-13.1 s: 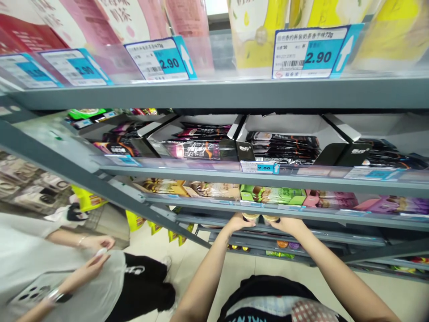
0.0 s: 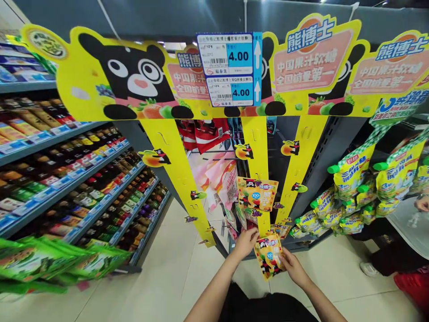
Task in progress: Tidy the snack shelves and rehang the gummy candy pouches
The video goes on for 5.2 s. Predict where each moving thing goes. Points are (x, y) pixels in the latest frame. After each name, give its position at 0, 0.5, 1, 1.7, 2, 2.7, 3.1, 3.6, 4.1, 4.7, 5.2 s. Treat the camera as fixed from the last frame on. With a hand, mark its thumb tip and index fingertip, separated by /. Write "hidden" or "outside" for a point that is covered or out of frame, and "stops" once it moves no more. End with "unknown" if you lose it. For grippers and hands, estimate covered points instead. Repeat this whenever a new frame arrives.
orange gummy candy pouch: (269, 256) (288, 256) (273, 229) (243, 176) (249, 180) (244, 181) (250, 167) (265, 170) (264, 183) (249, 165) (249, 164)
left hand: (259, 235)/(260, 239) (263, 271)/(265, 253) unknown
right hand: (280, 257)/(274, 252) (299, 249)/(294, 254) (272, 172)/(281, 153) (251, 129)/(250, 137) (244, 133)/(245, 137) (251, 126)/(245, 139) (258, 139)/(281, 131) (275, 146)/(291, 139) (272, 144)/(297, 136) (260, 127)/(254, 127) (253, 147)/(246, 131)

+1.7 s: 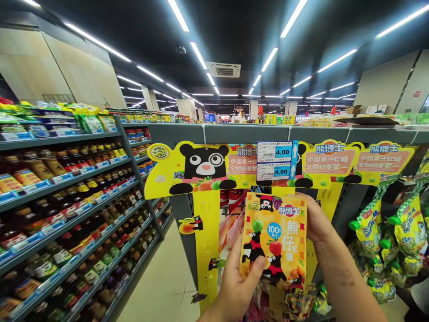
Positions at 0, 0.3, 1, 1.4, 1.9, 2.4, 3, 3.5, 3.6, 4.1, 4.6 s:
orange gummy candy pouch: (275, 239) (282, 243) (275, 243) (279, 226) (294, 230) (301, 249) (283, 227) (281, 225) (281, 226) (286, 224) (283, 223)
left hand: (259, 254)/(248, 229) (264, 266)/(251, 236) (255, 262)/(242, 237) (270, 247)/(255, 223) (254, 226)/(266, 209) (273, 206)/(272, 196) (276, 202)/(267, 198) (274, 198)/(267, 203) (274, 198)/(268, 204) (275, 199)/(271, 201) (274, 197)/(270, 200)
right hand: (287, 197)/(279, 199) (282, 201)/(275, 199) (289, 196)/(276, 202) (298, 208)/(311, 198) (307, 211)/(314, 199) (315, 216)/(326, 202) (300, 199)/(291, 196) (289, 212)/(285, 201) (289, 210)/(286, 201) (288, 200)/(290, 199) (288, 207)/(287, 197)

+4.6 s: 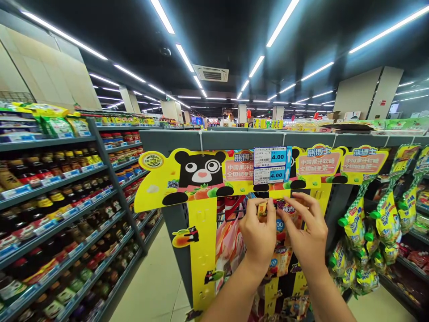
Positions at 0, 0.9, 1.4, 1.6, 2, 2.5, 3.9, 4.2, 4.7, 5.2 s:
orange gummy candy pouch: (280, 225) (278, 226) (274, 224) (274, 224) (274, 224) (269, 254) (252, 239) (265, 244) (274, 224) (274, 224)
orange gummy candy pouch: (280, 263) (280, 263) (280, 263) (276, 264) (282, 271) (285, 273) (288, 282) (315, 276) (339, 279) (323, 222)
left hand: (270, 201)/(267, 204) (261, 224)/(256, 210) (264, 273)/(252, 250) (264, 274)/(249, 250) (265, 249)/(253, 240) (250, 274)/(241, 270) (228, 260)/(231, 251) (256, 265)/(248, 263) (318, 290)/(308, 266) (312, 226)/(306, 227)
right hand: (284, 209)/(283, 200) (296, 233)/(310, 218) (281, 269)/(290, 255) (276, 276)/(281, 263) (290, 276)/(289, 272) (275, 282)/(280, 274) (295, 308)/(287, 285) (324, 300)/(319, 282) (342, 300)/(337, 278) (339, 198)/(335, 192)

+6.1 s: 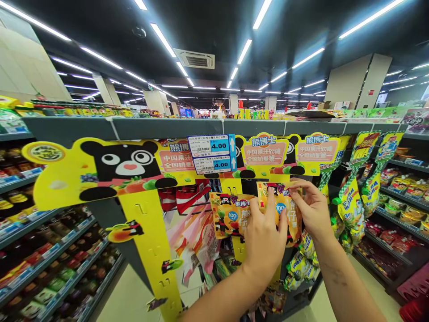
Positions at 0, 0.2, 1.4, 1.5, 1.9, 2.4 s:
left hand: (279, 211)/(271, 189) (277, 207)/(270, 185) (270, 252)/(274, 230) (257, 272)/(266, 255) outside/(224, 315) outside
right hand: (290, 191)/(291, 188) (284, 194)/(283, 182) (288, 205)/(300, 185) (297, 222)/(307, 207) (285, 304)/(288, 289) (277, 288)/(280, 291)

